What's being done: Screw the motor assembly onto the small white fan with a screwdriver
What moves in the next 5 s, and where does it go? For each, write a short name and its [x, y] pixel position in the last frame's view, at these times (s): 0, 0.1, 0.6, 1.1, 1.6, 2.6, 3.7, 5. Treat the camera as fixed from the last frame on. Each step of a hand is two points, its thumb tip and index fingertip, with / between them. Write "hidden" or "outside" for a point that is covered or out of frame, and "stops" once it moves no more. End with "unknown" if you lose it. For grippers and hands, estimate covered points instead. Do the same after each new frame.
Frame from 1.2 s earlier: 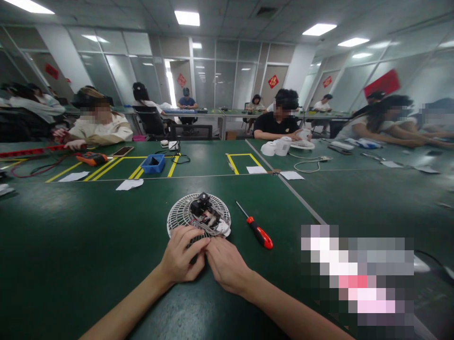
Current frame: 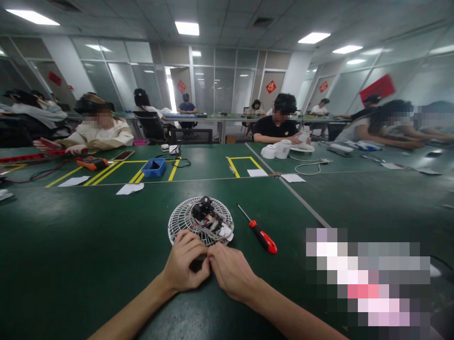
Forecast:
red and black screwdriver: [260, 233] [260, 233] [260, 233] [255, 227] [254, 244] [251, 252] stops
left hand: [206, 256]/[210, 256] [206, 256]/[210, 255] [205, 250]/[207, 252] [201, 241]/[199, 247] [200, 239]/[197, 246] [200, 239]/[201, 239] stops
right hand: [211, 256]/[207, 260] [212, 257]/[208, 259] [240, 236]/[235, 238] [251, 228]/[252, 221] [254, 238]/[251, 237] [252, 259]/[251, 249] [251, 255]/[252, 248] [249, 254]/[252, 248]

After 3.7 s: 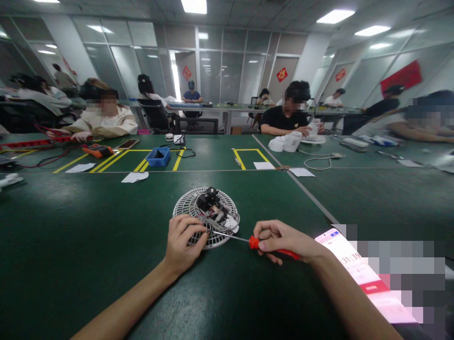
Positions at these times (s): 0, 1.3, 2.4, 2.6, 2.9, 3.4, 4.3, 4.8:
red and black screwdriver: [260, 244] [258, 244] [261, 246] [260, 247] [263, 251] [257, 251] [260, 244] [270, 231]
left hand: [204, 230]/[205, 230] [205, 230]/[206, 230] [205, 236]/[209, 234] [206, 239]/[209, 239] [209, 248]/[214, 246] [234, 238]/[234, 236] [217, 202]/[215, 199] [212, 207]/[204, 191]
right hand: [258, 248]/[258, 241] [256, 247]/[258, 241] [260, 251]/[260, 241] [264, 261]/[259, 242] [266, 258]/[259, 247] [261, 271]/[254, 246] [252, 234]/[245, 234] [261, 228]/[259, 228]

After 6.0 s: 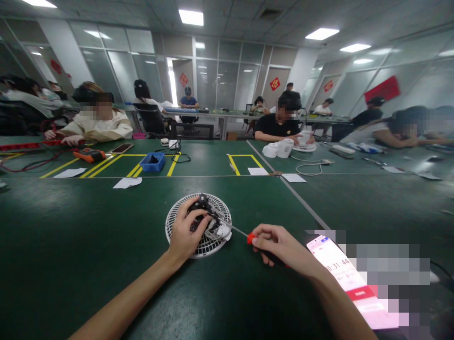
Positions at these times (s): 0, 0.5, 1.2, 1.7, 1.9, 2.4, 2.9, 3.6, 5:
right hand: [249, 239]/[251, 242] [254, 254]/[250, 239] [256, 248]/[260, 235] [252, 239]/[256, 241] [252, 243]/[261, 244] [251, 248]/[258, 243] [255, 254]/[255, 233] [253, 237]/[256, 245] [253, 235]/[253, 232]

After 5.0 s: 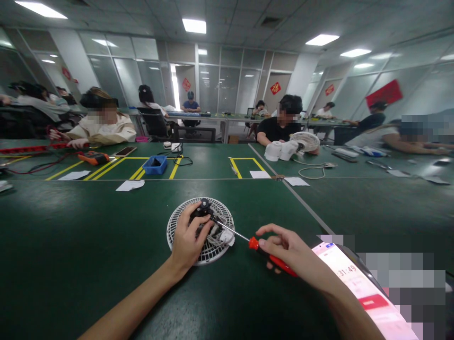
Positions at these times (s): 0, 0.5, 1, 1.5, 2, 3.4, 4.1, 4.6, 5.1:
right hand: [256, 240]/[255, 237] [256, 237]/[259, 244] [262, 250]/[257, 232] [259, 238]/[257, 231] [258, 232]/[255, 237] [257, 232]/[253, 241] [256, 232]/[253, 241] [256, 234]/[257, 237] [256, 237]/[258, 233]

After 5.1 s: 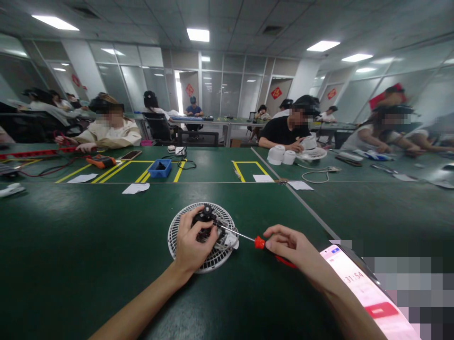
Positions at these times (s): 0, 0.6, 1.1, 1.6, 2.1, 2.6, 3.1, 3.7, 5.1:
right hand: [262, 241]/[263, 238] [267, 232]/[258, 231] [263, 242]/[261, 235] [265, 235]/[262, 238] [261, 242]/[260, 243] [262, 240]/[259, 240] [262, 241]/[259, 240] [263, 238]/[258, 242] [263, 242]/[258, 239]

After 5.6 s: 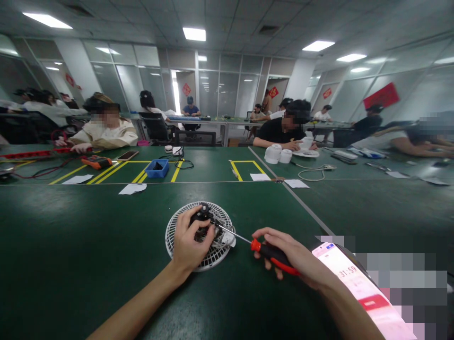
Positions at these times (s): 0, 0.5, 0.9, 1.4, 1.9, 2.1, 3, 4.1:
right hand: [261, 234]/[252, 238] [260, 238]/[255, 237] [259, 252]/[256, 240] [259, 237]/[256, 238] [261, 230]/[255, 235] [259, 235]/[254, 239] [262, 236]/[252, 235] [258, 240]/[255, 235]

